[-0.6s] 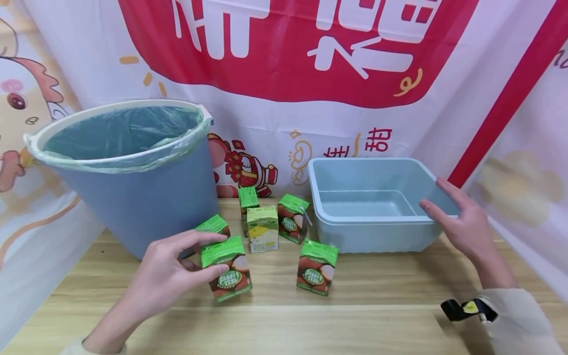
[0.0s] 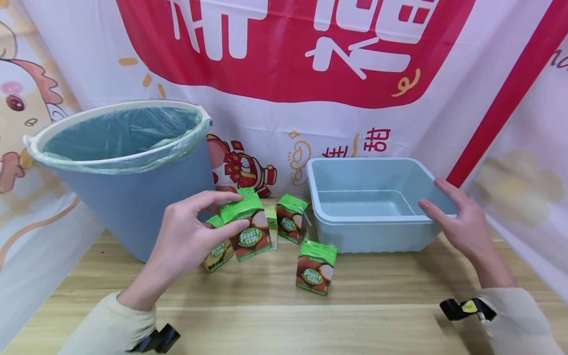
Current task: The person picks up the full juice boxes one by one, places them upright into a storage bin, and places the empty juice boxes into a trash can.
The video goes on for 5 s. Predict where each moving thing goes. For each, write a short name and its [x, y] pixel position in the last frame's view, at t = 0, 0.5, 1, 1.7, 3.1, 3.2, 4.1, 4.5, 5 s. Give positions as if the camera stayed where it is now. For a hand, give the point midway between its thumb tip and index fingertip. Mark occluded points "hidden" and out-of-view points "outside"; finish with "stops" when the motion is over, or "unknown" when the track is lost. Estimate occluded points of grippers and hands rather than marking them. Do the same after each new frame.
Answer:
green and brown juice box: [247, 226] [265, 196] [291, 173] [331, 163] [359, 176] [357, 178] [358, 198] [356, 201] [355, 201]
left hand: [241, 209] [259, 179] [283, 154] [327, 142] [353, 155] [351, 158] [354, 182] [351, 187] [350, 188]

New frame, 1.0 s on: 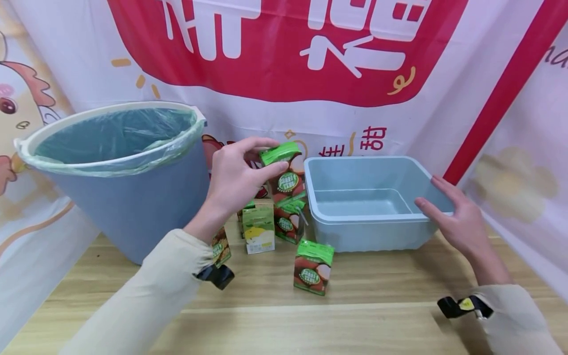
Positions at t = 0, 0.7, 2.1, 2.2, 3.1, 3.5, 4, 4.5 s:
green and brown juice box: [286, 173] [327, 163] [355, 175] [353, 177] [355, 197] [352, 200] stops
left hand: [278, 154] [323, 141] [349, 154] [347, 157] [351, 181] [347, 186] stops

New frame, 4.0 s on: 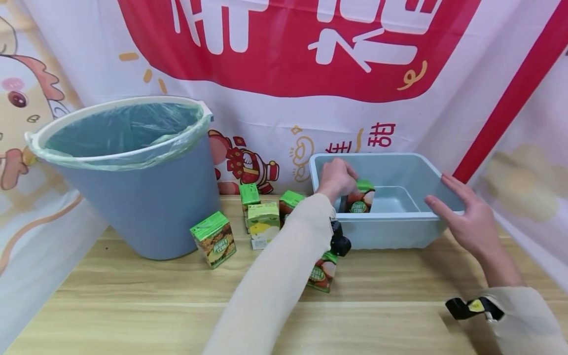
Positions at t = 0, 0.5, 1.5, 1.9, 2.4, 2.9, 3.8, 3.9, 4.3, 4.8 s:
left hand: [353, 185] [354, 184] [345, 168] [319, 183] [310, 221] [313, 247] [315, 251] [314, 252] [314, 251] [315, 245]

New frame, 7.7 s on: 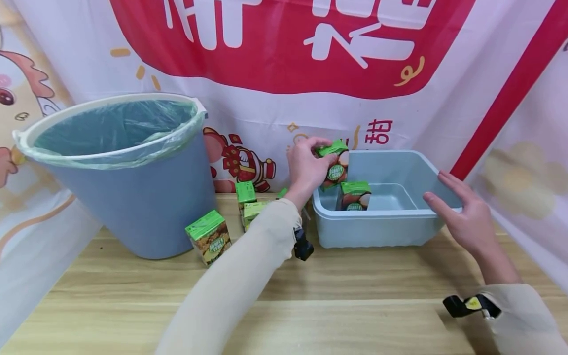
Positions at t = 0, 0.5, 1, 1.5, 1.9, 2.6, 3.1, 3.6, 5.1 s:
green and brown juice box: [334, 165] [339, 171] [338, 177] [340, 183] [338, 187] [332, 189] stops
yellow juice box: [255, 212] [255, 212] [255, 212] [255, 212] [255, 212] [255, 212] [255, 212] [255, 212] [263, 222]
left hand: [330, 148] [336, 158] [335, 163] [335, 171] [338, 170] [338, 162] [310, 167] [275, 178] [266, 206]

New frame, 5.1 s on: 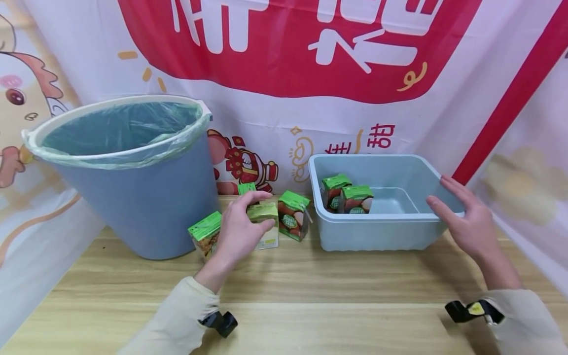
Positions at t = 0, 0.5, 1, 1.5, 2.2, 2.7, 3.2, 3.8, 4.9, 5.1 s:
yellow juice box: [265, 224] [269, 227] [279, 235] [284, 237] [287, 234] [288, 219] [291, 182] [324, 163] [358, 196] [358, 199]
left hand: [269, 208] [269, 215] [279, 223] [283, 225] [285, 218] [284, 199] [289, 161] [319, 141] [357, 185] [359, 189]

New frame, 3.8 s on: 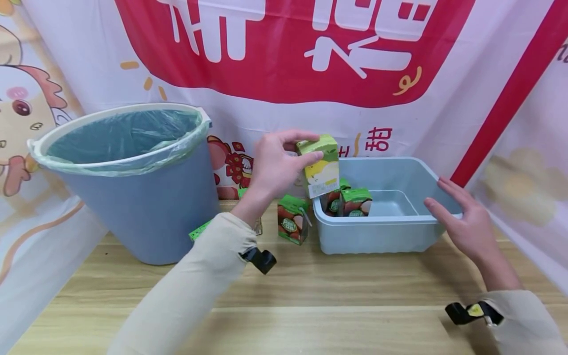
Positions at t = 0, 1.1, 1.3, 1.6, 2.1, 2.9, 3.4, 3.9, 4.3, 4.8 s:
yellow juice box: [320, 167] [356, 199] [356, 201] [356, 202] [357, 207] [356, 209] stops
left hand: [316, 145] [355, 187] [357, 191] [356, 193] [355, 201] [355, 190] [315, 179] [241, 160] [170, 153] [110, 148]

